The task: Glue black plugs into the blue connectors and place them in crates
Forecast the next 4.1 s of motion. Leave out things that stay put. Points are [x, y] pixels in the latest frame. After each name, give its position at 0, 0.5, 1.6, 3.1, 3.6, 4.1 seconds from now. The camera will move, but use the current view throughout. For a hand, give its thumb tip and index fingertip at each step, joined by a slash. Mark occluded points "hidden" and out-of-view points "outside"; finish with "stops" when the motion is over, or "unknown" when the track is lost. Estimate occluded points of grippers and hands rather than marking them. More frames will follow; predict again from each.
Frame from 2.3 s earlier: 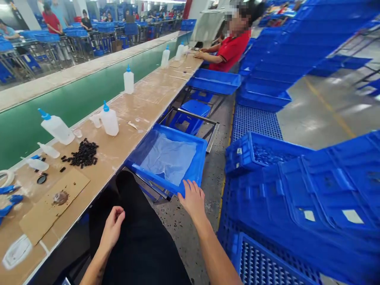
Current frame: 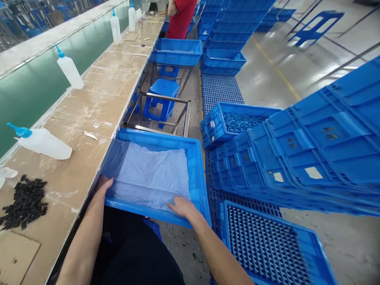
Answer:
translucent white liner sheet: [148, 176] [150, 176] [155, 183] [155, 196] stops
left hand: [111, 174]/[107, 172] [121, 160]/[116, 156] [126, 147]/[121, 145] [110, 274]/[111, 261] [114, 279]/[116, 269] outside
right hand: [168, 202]/[174, 196] [170, 161]/[177, 156] [173, 158]/[182, 154] unknown

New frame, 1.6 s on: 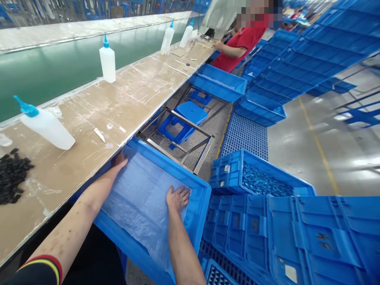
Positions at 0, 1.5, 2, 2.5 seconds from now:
translucent white liner sheet: [144, 206] [140, 225] stops
left hand: [131, 154]/[127, 149] outside/[64, 274] outside outside

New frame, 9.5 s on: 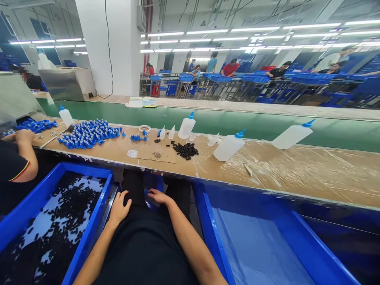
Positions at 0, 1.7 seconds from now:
left hand: [129, 199]/[129, 192] [128, 190]/[125, 190]

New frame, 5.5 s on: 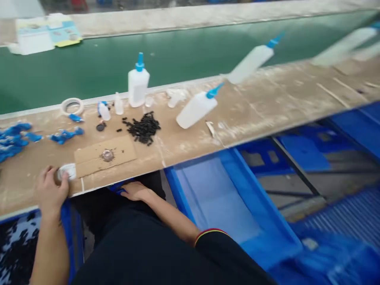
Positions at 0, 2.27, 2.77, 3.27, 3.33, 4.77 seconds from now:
left hand: [66, 172]/[58, 167] [172, 197]/[176, 189] [162, 200]/[168, 187] [143, 197]/[142, 195] [143, 195]/[142, 191] [16, 161]/[31, 152]

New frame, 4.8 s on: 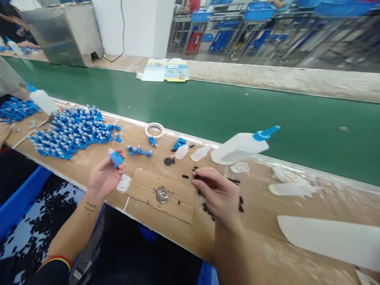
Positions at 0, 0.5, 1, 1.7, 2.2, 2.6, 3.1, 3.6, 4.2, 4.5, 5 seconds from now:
blue connector with white tip: [116, 158] [167, 172] [161, 173] [163, 154] [167, 166] [166, 160] [164, 159] [166, 160] [173, 169] [171, 170] [176, 175]
small black plug: [195, 177] [184, 175] [176, 184] [167, 193] [186, 167] [183, 179] [165, 192] [191, 168] [180, 168] [175, 170] hidden
left hand: [112, 156]/[121, 153] [184, 182]/[185, 174] [178, 178]/[178, 180] [165, 151]/[162, 151] [169, 153]/[173, 165] [168, 151]/[166, 156] [166, 149]/[164, 156] [167, 151]/[168, 159] [174, 159]/[172, 168] [176, 162]/[172, 169] [176, 180]/[179, 176]
right hand: [192, 180]/[195, 175] [181, 179]/[185, 174] [176, 183]/[177, 180] [170, 198]/[165, 198] [185, 170]/[188, 168] [182, 182]/[183, 181] [170, 197]/[168, 198] [188, 174]/[190, 170] [180, 172]/[181, 170] [178, 174]/[173, 173] [179, 177]/[181, 171]

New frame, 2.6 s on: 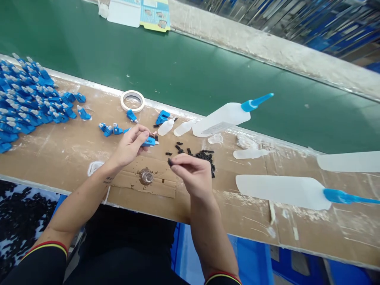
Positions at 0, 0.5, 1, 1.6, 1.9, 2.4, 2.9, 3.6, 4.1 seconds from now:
blue connector with white tip: [150, 142] [147, 141] [150, 143] [160, 154] [158, 154] [164, 162] [189, 241] [203, 226] hidden
small black plug: [170, 162] [149, 177] [183, 151] [167, 151] [162, 154] hidden hidden hidden hidden
left hand: [153, 130]/[149, 137] [152, 129]/[147, 137] [153, 132]/[152, 140] [164, 143]/[158, 152] [164, 146]/[158, 153] [164, 168]/[169, 164] [172, 236]/[178, 252] [188, 241]/[200, 230] [177, 234]/[188, 227]
right hand: [169, 166]/[170, 165] [155, 181]/[152, 182] [178, 158]/[181, 155] [167, 156]/[169, 153] [165, 157]/[160, 158] [169, 164]/[170, 155] [207, 258]/[197, 241] [205, 230]/[200, 228] [186, 209]/[184, 206]

